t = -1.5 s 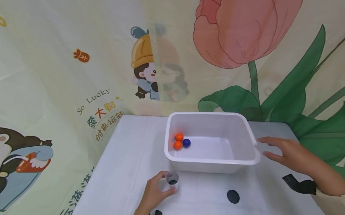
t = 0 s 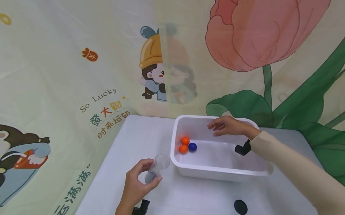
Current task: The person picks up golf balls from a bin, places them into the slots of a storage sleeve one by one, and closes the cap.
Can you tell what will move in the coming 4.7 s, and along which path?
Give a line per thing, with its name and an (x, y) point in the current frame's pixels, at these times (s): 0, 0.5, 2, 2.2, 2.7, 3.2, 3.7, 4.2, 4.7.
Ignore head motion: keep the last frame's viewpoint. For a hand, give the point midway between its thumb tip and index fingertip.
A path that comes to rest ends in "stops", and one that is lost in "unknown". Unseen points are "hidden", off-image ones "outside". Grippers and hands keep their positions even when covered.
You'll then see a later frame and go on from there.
clear plastic storage tube: (157, 169) (157, 164) (161, 162) (160, 162) (161, 161) (162, 161) (163, 160) stops
blue golf ball: (192, 147) (192, 147) (193, 146) (194, 145) (197, 141) (199, 136) stops
left hand: (157, 170) (156, 165) (160, 162) (161, 162) (162, 161) (162, 161) (163, 160) (165, 161) (166, 160)
right hand: (210, 132) (200, 134) (191, 148) (192, 147) (195, 143) (197, 139) (198, 137) stops

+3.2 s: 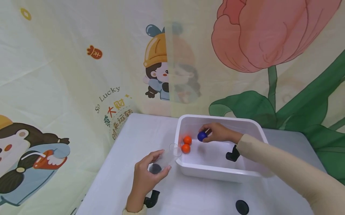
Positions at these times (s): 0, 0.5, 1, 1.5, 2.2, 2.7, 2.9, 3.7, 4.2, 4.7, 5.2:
clear plastic storage tube: (165, 159) (166, 159) (168, 159) (169, 159) (170, 158) (172, 158) (172, 158) (172, 158) (168, 157) stops
blue golf ball: (202, 136) (204, 134) (204, 133) (203, 134) (199, 138) (193, 143) (191, 143) (180, 151) (157, 167) stops
right hand: (200, 139) (201, 136) (201, 134) (200, 135) (197, 140) (189, 144) (187, 145) (184, 149) (190, 142) (189, 143) (187, 145)

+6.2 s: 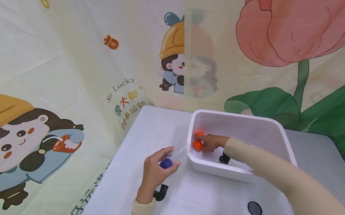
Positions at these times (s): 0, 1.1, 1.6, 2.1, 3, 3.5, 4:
clear plastic storage tube: (176, 155) (178, 156) (179, 155) (182, 154) (185, 155) stops
blue golf ball: (167, 164) (167, 165) (170, 165) (172, 163) (175, 164) stops
orange golf ball: (198, 145) (205, 147) (207, 142) (212, 139) (215, 140) (216, 142) (214, 145)
left hand: (175, 156) (177, 158) (179, 157) (182, 156) (184, 156) stops
right hand: (197, 148) (203, 149) (204, 144) (208, 141) (210, 141) (210, 143) (208, 145)

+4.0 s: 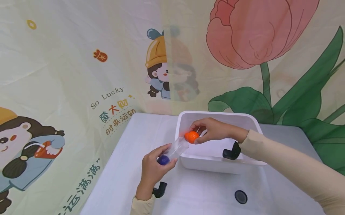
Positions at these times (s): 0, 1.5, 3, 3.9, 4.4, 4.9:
clear plastic storage tube: (174, 151) (173, 150) (167, 150) stops
blue golf ball: (163, 160) (163, 159) (157, 159) stops
orange golf ball: (193, 137) (170, 153) (165, 153) stops
left hand: (172, 152) (171, 152) (166, 152) (165, 152) (164, 152) (167, 151)
right hand: (190, 140) (187, 137) (190, 132) (186, 139) (187, 146) (187, 141)

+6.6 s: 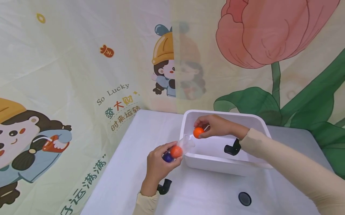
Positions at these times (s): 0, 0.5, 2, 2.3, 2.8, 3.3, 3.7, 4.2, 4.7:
clear plastic storage tube: (178, 149) (180, 149) (184, 150) (185, 153) (192, 163) (202, 174) (209, 178) (215, 182) (219, 182)
blue golf ball: (168, 157) (169, 157) (173, 159) (177, 162) hidden hidden hidden hidden hidden
orange golf ball: (176, 152) (178, 152) (181, 153) (183, 155) (191, 165) hidden hidden hidden hidden
orange golf ball: (198, 133) (198, 134) (190, 145) (189, 147) (195, 158) (205, 168) (212, 174) (219, 180) (222, 181)
left hand: (178, 150) (179, 150) (183, 152) (184, 155) (193, 164) (204, 173) (212, 178) (218, 185) (222, 185)
right hand: (196, 134) (195, 133) (197, 140) (202, 143) (217, 150) (236, 164) (244, 174) (243, 181) (243, 194)

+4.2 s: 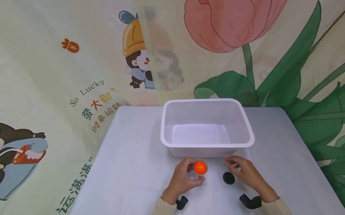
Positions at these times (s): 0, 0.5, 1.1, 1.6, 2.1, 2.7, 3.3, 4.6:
round black cap: (229, 178) (229, 177) (228, 174) (225, 169) (221, 165) (217, 164) (210, 163) (202, 164)
right hand: (225, 165) (226, 177) (226, 178) (223, 171) (219, 167) (216, 166) (209, 166) (206, 167)

